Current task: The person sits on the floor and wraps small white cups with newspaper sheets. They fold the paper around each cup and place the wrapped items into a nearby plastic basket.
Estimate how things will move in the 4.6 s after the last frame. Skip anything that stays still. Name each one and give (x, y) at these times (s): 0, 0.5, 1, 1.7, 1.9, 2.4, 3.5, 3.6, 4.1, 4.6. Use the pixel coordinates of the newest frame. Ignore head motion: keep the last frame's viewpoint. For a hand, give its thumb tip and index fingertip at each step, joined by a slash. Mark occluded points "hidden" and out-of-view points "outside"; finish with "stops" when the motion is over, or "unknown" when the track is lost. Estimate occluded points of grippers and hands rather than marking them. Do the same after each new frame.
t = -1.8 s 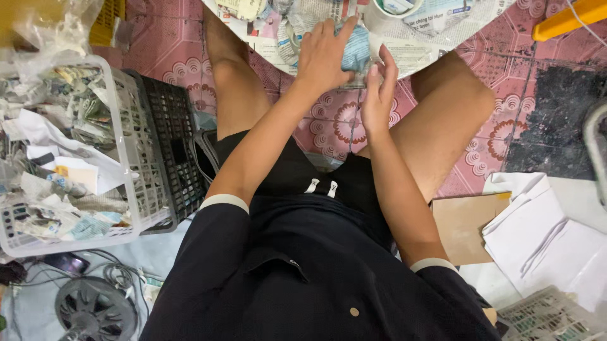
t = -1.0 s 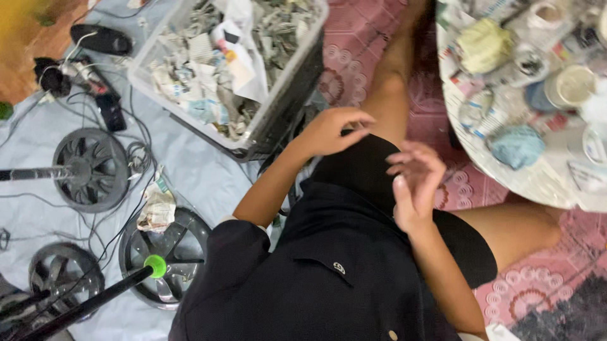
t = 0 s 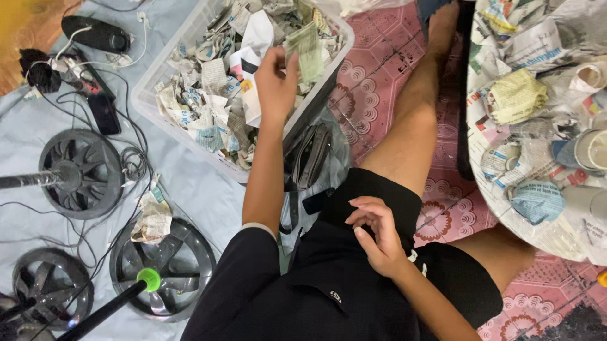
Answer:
greenish newspaper sheet: (304, 51) (454, 221) (460, 217) (468, 230) (473, 238) (474, 235) (463, 227) (463, 226) (464, 259) (484, 297)
left hand: (296, 56)/(290, 58) (446, 211)/(438, 206) (450, 198)/(455, 204) (470, 236)/(478, 222) (468, 236)/(472, 228) (480, 225)/(477, 205) (466, 223)/(466, 217) (458, 213)/(460, 209) (446, 241)/(478, 221) (464, 325)/(515, 267)
right hand: (357, 230)/(360, 206) (454, 227)/(467, 218) (452, 235)/(464, 225) (464, 238)/(466, 226) (475, 236)/(474, 228) (502, 244)/(485, 227) (462, 229)/(464, 229) (477, 233)/(478, 230) (495, 268)/(499, 254) (505, 286)/(504, 283)

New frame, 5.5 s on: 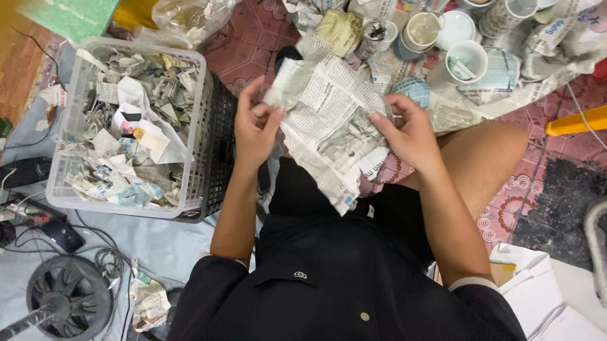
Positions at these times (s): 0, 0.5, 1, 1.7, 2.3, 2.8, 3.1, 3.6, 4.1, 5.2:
greenish newspaper sheet: (327, 123) (322, 142) (341, 152) (365, 118) (373, 113) (334, 134) (294, 156) (312, 150) (309, 150) (315, 158)
small shallow white cup: (455, 28) (455, 28) (455, 28) (455, 28) (462, 25) (507, 2) (434, 56) (311, 144) (307, 151) (311, 156)
left hand: (281, 109)/(263, 80) (298, 110)/(281, 73) (353, 140)/(352, 98) (383, 81)/(391, 72) (386, 80)/(396, 72) (353, 90)/(355, 73) (331, 161)/(339, 143) (333, 209)/(334, 199) (278, 122)/(274, 111) (303, 137)/(296, 108)
right hand: (374, 117)/(377, 106) (352, 130)/(352, 122) (369, 126)/(373, 113) (477, 40)/(471, 44) (472, 38)/(470, 33) (522, 19)/(525, 14) (455, 62)/(454, 59) (323, 130)/(317, 126) (321, 135)/(318, 127) (320, 142)/(323, 123)

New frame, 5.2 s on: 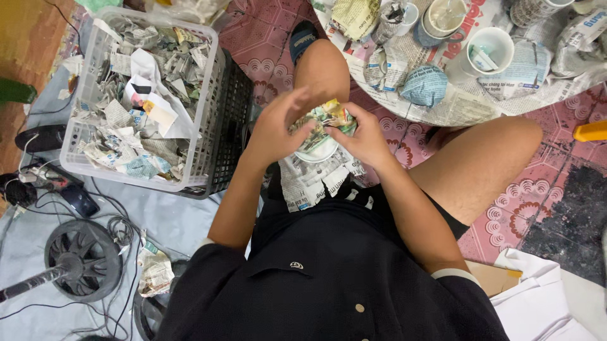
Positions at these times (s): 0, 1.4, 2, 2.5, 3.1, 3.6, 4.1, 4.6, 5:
greenish newspaper sheet: (321, 147) (308, 158) (309, 161) (308, 158) (306, 153) (304, 142) (306, 138) (307, 135) (320, 129)
left hand: (310, 125)/(304, 93) (307, 134)/(309, 123) (311, 140)/(316, 126) (314, 150)/(314, 122) (273, 143)/(280, 126) (289, 156)/(288, 149) (303, 140)/(293, 124) (288, 154)/(282, 143) (298, 130)/(293, 130)
right hand: (327, 131)/(332, 112) (346, 164)/(332, 142) (321, 143)/(318, 133) (329, 151)/(320, 125) (321, 161)/(302, 135) (319, 156)/(302, 135) (314, 162)/(302, 131) (314, 151)/(305, 131) (323, 147)/(321, 130)

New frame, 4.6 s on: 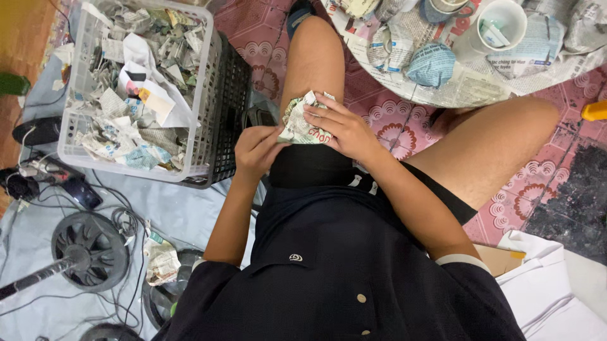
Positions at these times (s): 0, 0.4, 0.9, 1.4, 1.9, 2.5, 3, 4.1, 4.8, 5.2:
greenish newspaper sheet: (307, 120) (317, 116) (397, 89) (408, 80) (409, 70) (428, 40) stops
newspaper sheet with red headline: hidden hidden hidden hidden hidden hidden hidden (158, 16) (391, 113) (439, 101)
left hand: (287, 141)/(281, 130) (298, 115)/(292, 116) (382, 113)/(422, 54) (402, 90)/(441, 44) (412, 62)/(434, 37) (398, 102)/(428, 56) (215, 71)/(218, 57) (151, 36)/(146, 28) (396, 93)/(402, 71) (437, 110)/(440, 98)
right hand: (315, 137)/(305, 117) (324, 133)/(322, 115) (407, 90)/(393, 93) (425, 76)/(410, 69) (422, 85)/(421, 79) (399, 104)/(411, 87) (280, 148)/(280, 128) (256, 136)/(250, 118) (398, 114)/(395, 113) (446, 108)/(455, 99)

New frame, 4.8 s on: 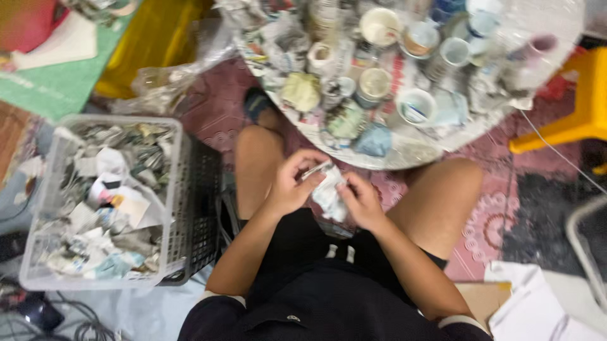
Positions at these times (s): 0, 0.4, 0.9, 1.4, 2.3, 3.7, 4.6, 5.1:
newspaper sheet with red headline: (328, 189) (367, 170) (356, 172) (363, 172) (379, 176) (342, 171) (305, 173) (312, 172)
left hand: (324, 178)/(325, 160) (367, 179)/(367, 169) (358, 173)/(359, 166) (339, 163)/(345, 158) (373, 193)/(361, 163) (328, 161)/(334, 151) (257, 171)/(260, 168) (340, 185)/(338, 158)
right hand: (337, 187)/(334, 185) (375, 175)/(381, 166) (360, 184)/(363, 171) (389, 162)/(381, 162) (421, 169)/(385, 156) (384, 169)/(405, 146) (362, 168)/(360, 165) (360, 175)/(365, 170)

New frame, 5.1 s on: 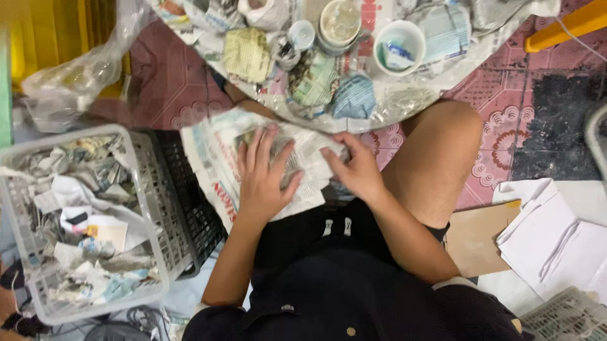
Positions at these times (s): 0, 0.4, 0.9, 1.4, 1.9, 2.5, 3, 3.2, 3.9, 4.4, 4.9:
newspaper sheet with red headline: (266, 166) (283, 152) (280, 145) (273, 144) (261, 139) (267, 148) (276, 147) (267, 158) (245, 181) (250, 173) (244, 168)
small blue and white ceramic dish: (397, 55) (397, 55) (401, 38) (340, 88) (248, 151) (252, 145) hidden hidden hidden hidden hidden
left hand: (300, 173)/(290, 144) (309, 153)/(298, 122) (299, 142)/(294, 125) (295, 163)/(294, 157) (217, 171)/(214, 167) (236, 184)/(231, 171) (262, 182)/(247, 169) (261, 181)/(248, 167) (237, 158)/(237, 137) (233, 155)/(231, 149) (238, 154)/(230, 147)
right hand: (324, 152)/(330, 142) (388, 70)/(393, 62) (389, 66)/(387, 59) (339, 112)/(347, 99) (269, 164)/(247, 166) (268, 167)/(254, 168) (297, 118)/(303, 85) (284, 150)/(269, 132) (257, 202)/(251, 156) (271, 150)/(269, 150) (260, 177)/(244, 160)

